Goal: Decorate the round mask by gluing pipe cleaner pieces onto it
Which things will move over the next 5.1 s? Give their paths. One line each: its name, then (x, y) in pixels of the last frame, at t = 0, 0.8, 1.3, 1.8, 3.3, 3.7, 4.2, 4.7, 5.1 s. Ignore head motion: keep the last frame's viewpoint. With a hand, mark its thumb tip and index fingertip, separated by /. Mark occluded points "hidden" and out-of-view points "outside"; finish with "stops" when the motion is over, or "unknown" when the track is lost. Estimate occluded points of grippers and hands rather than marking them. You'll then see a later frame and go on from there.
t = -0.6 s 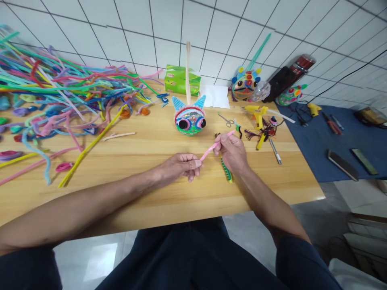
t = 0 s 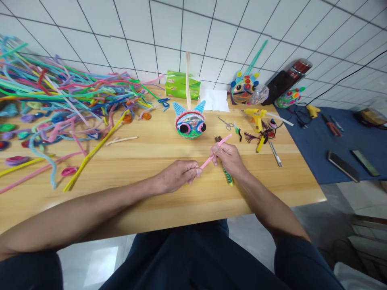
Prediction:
short pink pipe cleaner: (213, 156) (214, 167) (220, 184) (210, 167) (203, 157) (203, 155) (210, 157) stops
yellow hot glue gun: (256, 114) (256, 114) (256, 114) (256, 114) (256, 114) (256, 114) (256, 114) (256, 114) (268, 91)
left hand: (204, 171)/(196, 179) (202, 179)/(195, 185) (216, 186)/(208, 182) (214, 167)/(197, 163) (194, 159)/(193, 164) (190, 155)/(188, 165) (187, 142)/(169, 117) (195, 138)/(185, 119) (196, 135)/(185, 110)
right hand: (211, 145)/(211, 156) (211, 156)/(208, 168) (214, 185)/(220, 191) (213, 175)/(207, 186) (208, 149)/(208, 153) (207, 149)/(207, 152) (247, 138)/(249, 135) (251, 122)/(258, 118) (254, 104)/(252, 104)

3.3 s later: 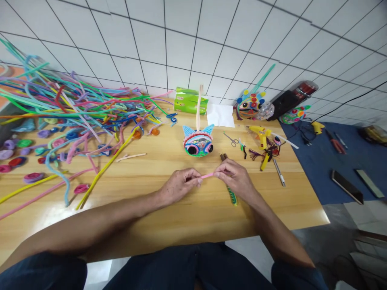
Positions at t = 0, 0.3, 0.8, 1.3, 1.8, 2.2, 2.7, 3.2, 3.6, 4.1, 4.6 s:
yellow hot glue gun: (261, 131) (261, 131) (261, 131) (261, 132) (275, 119) (233, 142) (226, 144) stops
left hand: (200, 180)/(199, 185) (197, 177)/(195, 186) (194, 161)/(177, 136) (201, 158)/(192, 138) (202, 154)/(193, 130) (204, 153)/(195, 131) stops
right hand: (214, 172)/(214, 175) (214, 171)/(213, 173) (252, 159)/(254, 154) (255, 139)/(262, 135) (260, 129)/(258, 127) (229, 151)/(228, 149) (224, 152)/(224, 151) stops

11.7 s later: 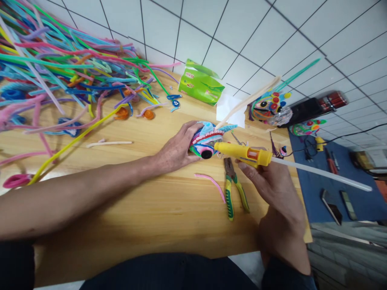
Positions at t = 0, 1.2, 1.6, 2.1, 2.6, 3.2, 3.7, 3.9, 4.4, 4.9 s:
short pink pipe cleaner: (212, 180) (212, 180) (212, 180) (212, 180) (212, 180) (215, 174) (211, 145) (210, 145) stops
yellow hot glue gun: (245, 154) (243, 154) (246, 153) (279, 135) (268, 139) stops
right hand: (239, 164)/(236, 157) (238, 164)/(235, 158) (240, 165)/(238, 161) (271, 140)/(270, 139) (261, 161)/(266, 157) (218, 174)/(217, 175) (216, 144)/(215, 147) (215, 144)/(215, 147) (215, 145)/(214, 148) (210, 145)/(210, 147)

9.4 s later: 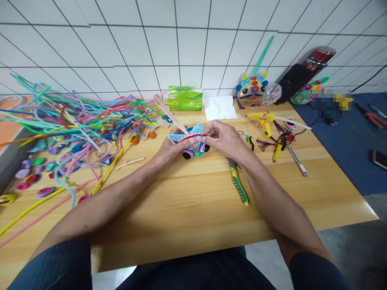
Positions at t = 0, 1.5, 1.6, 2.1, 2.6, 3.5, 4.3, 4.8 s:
short pink pipe cleaner: (197, 140) (199, 143) (199, 141) (201, 142) (203, 140) (212, 143) (204, 130) (192, 127)
green and yellow pliers: (236, 175) (236, 175) (236, 175) (236, 175) (236, 175) (237, 172) (258, 173) (250, 180)
left hand: (196, 139)/(189, 129) (196, 143)/(186, 131) (196, 143)/(186, 130) (196, 144)/(188, 129) (196, 143)/(188, 131) (197, 143)/(190, 130) (184, 130)/(193, 127) (183, 125)/(194, 125)
right hand: (201, 139)/(205, 135) (205, 142)/(204, 143) (205, 142)/(204, 143) (207, 143)/(207, 144) (209, 141)/(206, 140) (234, 175)/(246, 160) (269, 173)/(247, 172) (251, 181)/(247, 179)

